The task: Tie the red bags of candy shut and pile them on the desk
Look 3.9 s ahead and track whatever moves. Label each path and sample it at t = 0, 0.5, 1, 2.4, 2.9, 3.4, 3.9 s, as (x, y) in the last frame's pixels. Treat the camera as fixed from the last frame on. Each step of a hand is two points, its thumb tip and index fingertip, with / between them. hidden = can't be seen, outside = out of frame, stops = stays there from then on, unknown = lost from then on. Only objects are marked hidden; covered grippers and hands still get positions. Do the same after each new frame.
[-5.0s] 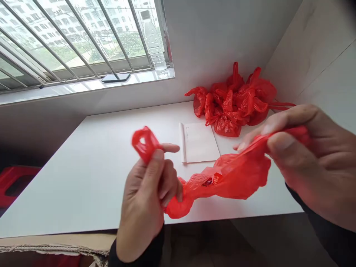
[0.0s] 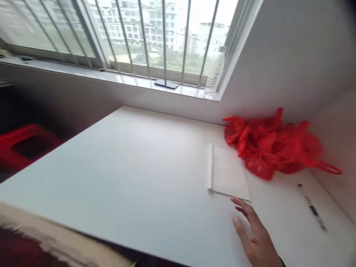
red plastic bag of candy: (233, 131) (233, 131) (235, 126) (228, 211) (237, 209) (226, 215) (224, 232)
right hand: (242, 218)/(239, 200) (243, 130)/(248, 123) (242, 117)/(244, 115) (287, 211)/(287, 215) (294, 196)/(288, 183) (260, 211)/(242, 203) (259, 240)/(244, 229)

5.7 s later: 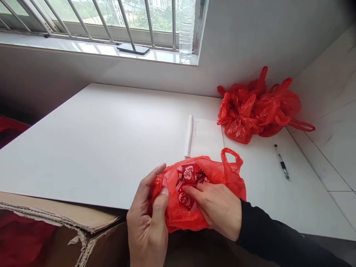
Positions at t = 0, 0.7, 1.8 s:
red plastic bag of candy: (189, 191) (194, 196) (221, 201)
left hand: (163, 189)/(161, 171) (171, 189)/(167, 171) (180, 203)/(191, 215)
right hand: (198, 202)/(185, 190) (211, 193)/(203, 190) (314, 161)/(295, 158)

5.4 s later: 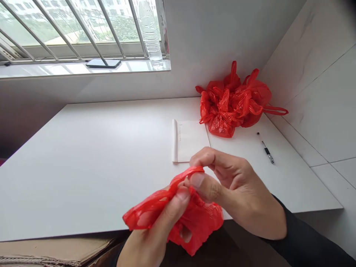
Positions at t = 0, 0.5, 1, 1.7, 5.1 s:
red plastic bag of candy: (195, 217) (184, 219) (192, 218) (184, 191) hidden
right hand: (190, 179)/(191, 183) (187, 221)/(176, 166) (188, 179)/(185, 183) (197, 177)/(190, 157) (201, 111)/(203, 106)

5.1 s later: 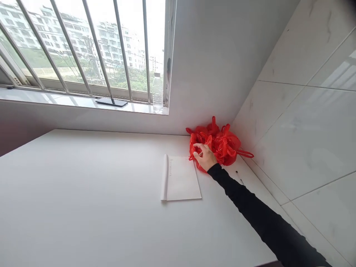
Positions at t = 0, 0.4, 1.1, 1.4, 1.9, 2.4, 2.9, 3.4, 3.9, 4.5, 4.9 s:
red plastic bag of candy: (194, 143) (190, 147) (172, 243) (169, 238) (173, 241) (177, 228) (181, 251) outside outside outside outside
right hand: (194, 150)/(196, 146) (192, 141)/(192, 140) (191, 212)/(179, 196) (189, 218)/(181, 219) (189, 232)/(193, 235) (214, 198)/(213, 202) (202, 246)/(188, 251) outside outside/(171, 261) (172, 240)/(168, 240) (174, 244)/(171, 237)

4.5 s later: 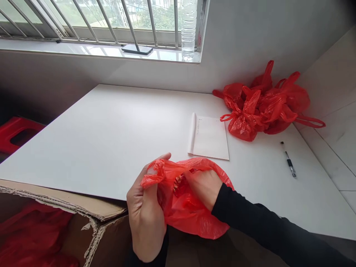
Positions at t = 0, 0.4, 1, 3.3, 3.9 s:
red plastic bag of candy: (190, 200) (193, 200) (198, 196) (219, 195) (216, 194)
left hand: (155, 168)/(165, 157) (158, 165)/(168, 156) (162, 164)/(170, 158) (215, 153)/(228, 160) (198, 168)/(210, 161)
right hand: (191, 178)/(188, 177) (193, 181)/(190, 176) (217, 180)/(208, 180) (248, 186)/(247, 185) (216, 159)/(201, 155)

